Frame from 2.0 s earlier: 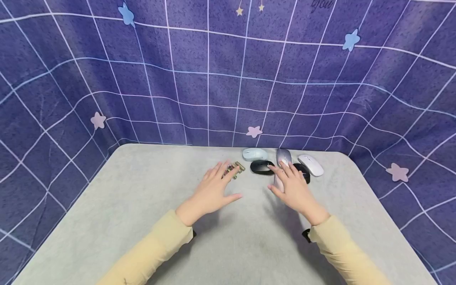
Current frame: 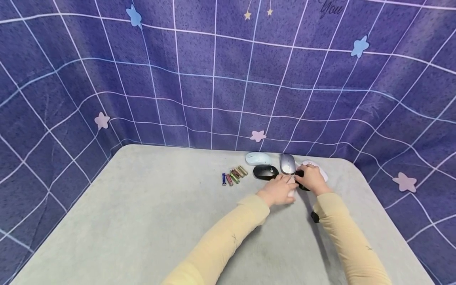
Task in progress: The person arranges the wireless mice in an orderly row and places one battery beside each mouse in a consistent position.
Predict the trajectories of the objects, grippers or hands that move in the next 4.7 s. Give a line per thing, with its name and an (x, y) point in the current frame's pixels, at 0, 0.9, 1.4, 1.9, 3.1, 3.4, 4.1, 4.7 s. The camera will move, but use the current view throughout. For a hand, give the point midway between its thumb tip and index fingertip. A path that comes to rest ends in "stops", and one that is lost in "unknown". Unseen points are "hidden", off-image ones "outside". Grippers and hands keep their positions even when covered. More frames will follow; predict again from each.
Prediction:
pink wireless mouse: (289, 189) (287, 189) (284, 189) (277, 188) (253, 181) (239, 181) (212, 185) (206, 193)
left hand: (292, 192) (289, 195) (285, 197) (279, 195) (255, 185) (241, 185) (216, 187) (208, 195)

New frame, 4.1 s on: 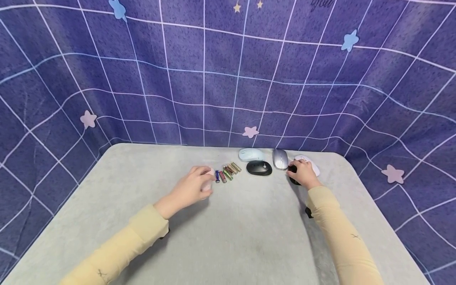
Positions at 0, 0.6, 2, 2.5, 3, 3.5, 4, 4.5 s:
pink wireless mouse: (204, 184) (198, 192) stops
left hand: (209, 185) (201, 194) stops

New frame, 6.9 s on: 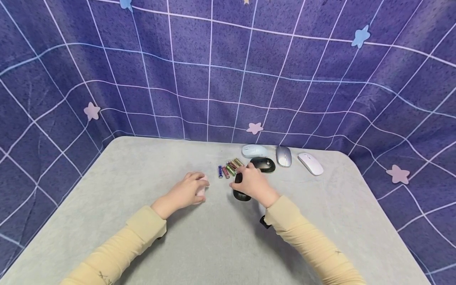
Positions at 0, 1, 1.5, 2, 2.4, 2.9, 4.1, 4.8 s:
black mouse with white logo: (242, 187) (232, 192) stops
right hand: (229, 178) (218, 186) (217, 186) (218, 185) (228, 178) (244, 167) (281, 155) (291, 155)

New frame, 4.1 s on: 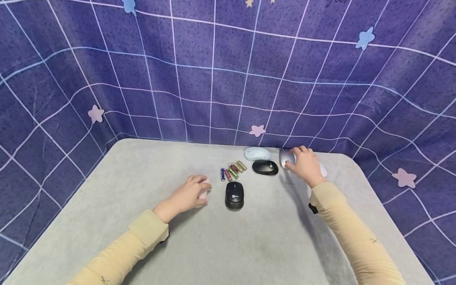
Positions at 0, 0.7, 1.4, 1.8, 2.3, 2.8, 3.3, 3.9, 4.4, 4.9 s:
white wireless mouse: (317, 167) (317, 167) (313, 165) (313, 166) (312, 166) (312, 167) (314, 165) (316, 161) (318, 158) (316, 160)
right hand: (284, 158) (295, 158) (300, 161) (301, 162) (300, 162) (300, 162) (302, 160) (304, 157) (305, 152) (302, 153)

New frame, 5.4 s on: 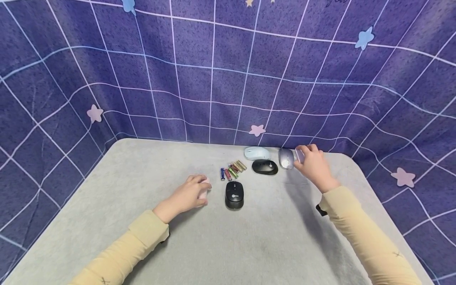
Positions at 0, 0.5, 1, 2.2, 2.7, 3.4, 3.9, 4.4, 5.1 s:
white wireless mouse: (306, 162) (298, 167) (290, 173) (271, 193) (267, 195) stops
right hand: (293, 155) (284, 159) (276, 166) (259, 184) (253, 187) (252, 188) (252, 189) (251, 189) (257, 179)

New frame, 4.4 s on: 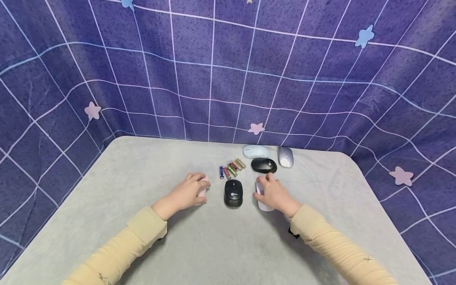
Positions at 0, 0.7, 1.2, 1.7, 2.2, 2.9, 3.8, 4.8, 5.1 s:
right hand: (250, 187) (256, 177) (259, 168) (260, 164) (257, 165) (257, 166) (255, 170) (254, 167) (253, 164)

